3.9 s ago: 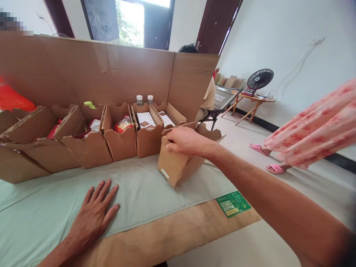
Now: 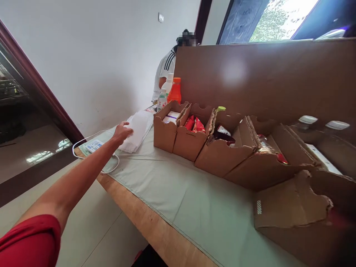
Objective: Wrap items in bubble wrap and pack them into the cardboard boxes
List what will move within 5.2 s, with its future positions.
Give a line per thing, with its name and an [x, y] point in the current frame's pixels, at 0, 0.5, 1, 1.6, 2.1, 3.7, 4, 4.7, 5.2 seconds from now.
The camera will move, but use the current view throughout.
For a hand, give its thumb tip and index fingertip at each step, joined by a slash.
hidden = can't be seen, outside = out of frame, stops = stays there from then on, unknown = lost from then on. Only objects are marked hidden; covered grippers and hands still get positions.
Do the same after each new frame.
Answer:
cardboard box with red and pink snack packets: [306, 219] [306, 219] [306, 219] [306, 219] [306, 219] [306, 219] outside outside outside
bubble wrap sheet: hidden [189, 225] outside outside outside hidden hidden outside outside
left hand: [135, 127]/[132, 126] [180, 228]/[179, 217] outside/[210, 265] outside/[219, 253] outside/[214, 256] [349, 262]/outside [319, 266]/outside [316, 259]/[353, 247] unknown

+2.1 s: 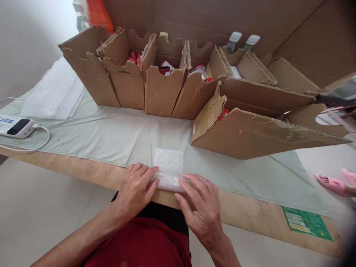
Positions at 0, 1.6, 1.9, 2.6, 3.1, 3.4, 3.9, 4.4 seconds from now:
cardboard box with red and pink snack packets: [264, 122] [264, 122] [262, 129] [258, 123] [264, 129] [197, 155] [215, 156] [261, 158]
bubble wrap sheet: [169, 171] outside hidden [254, 106] [212, 140] [186, 162] stops
left hand: [155, 177]/[159, 169] [226, 130]/[248, 110] [215, 142]/[233, 142] [214, 139]/[230, 119] unknown
right hand: [180, 187]/[176, 180] [335, 188]/[330, 166] outside [252, 113]/[240, 112] [285, 148]/[274, 141] [232, 175]/[230, 166] [231, 189]/[231, 178] [254, 195]/[253, 156]

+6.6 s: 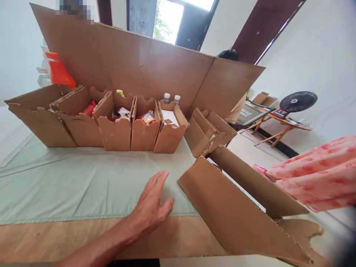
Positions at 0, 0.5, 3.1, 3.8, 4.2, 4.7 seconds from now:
cardboard box with a white carton: [204, 153] [216, 188] [151, 144] stops
bubble wrap sheet: hidden hidden [72, 204] [72, 213] [67, 212] [69, 203]

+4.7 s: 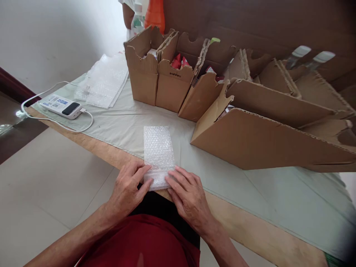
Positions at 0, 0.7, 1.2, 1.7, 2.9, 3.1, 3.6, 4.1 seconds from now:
cardboard box with a white carton: [273, 130] [273, 130] [273, 130] [273, 130] [273, 130] [273, 130] [273, 130] [248, 184]
bubble wrap sheet: [159, 158] [162, 159] [161, 156] [165, 180] [308, 143] [293, 139] outside outside
left hand: [149, 177]/[152, 169] [151, 176]/[155, 166] [149, 162]/[150, 151] [164, 177]/[155, 155] [195, 151]/[198, 139] [197, 153]/[200, 142] [204, 148]/[200, 125] [191, 183]/[183, 161]
right hand: [176, 188]/[166, 181] [171, 180]/[165, 172] [170, 171]/[164, 163] [179, 187]/[178, 178] [332, 130]/[323, 137] [310, 136]/[300, 140] outside [275, 212]/[271, 198]

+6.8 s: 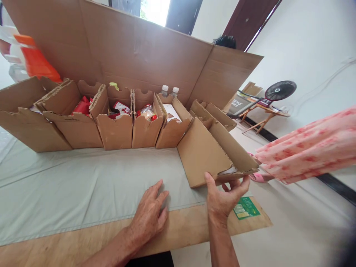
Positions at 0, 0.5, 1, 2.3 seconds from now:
cardboard box with a white carton: [214, 154] [205, 135] [204, 128] [204, 128]
cardboard box with a white carton: [172, 121] [172, 121] [172, 121] [232, 197]
left hand: [160, 208]/[168, 194] [160, 206]/[167, 196] [160, 207]/[168, 198] [177, 199]/[170, 170]
right hand: [204, 172]/[246, 173] [192, 148]/[221, 143] [183, 154]/[190, 143] [246, 232]/[252, 213]

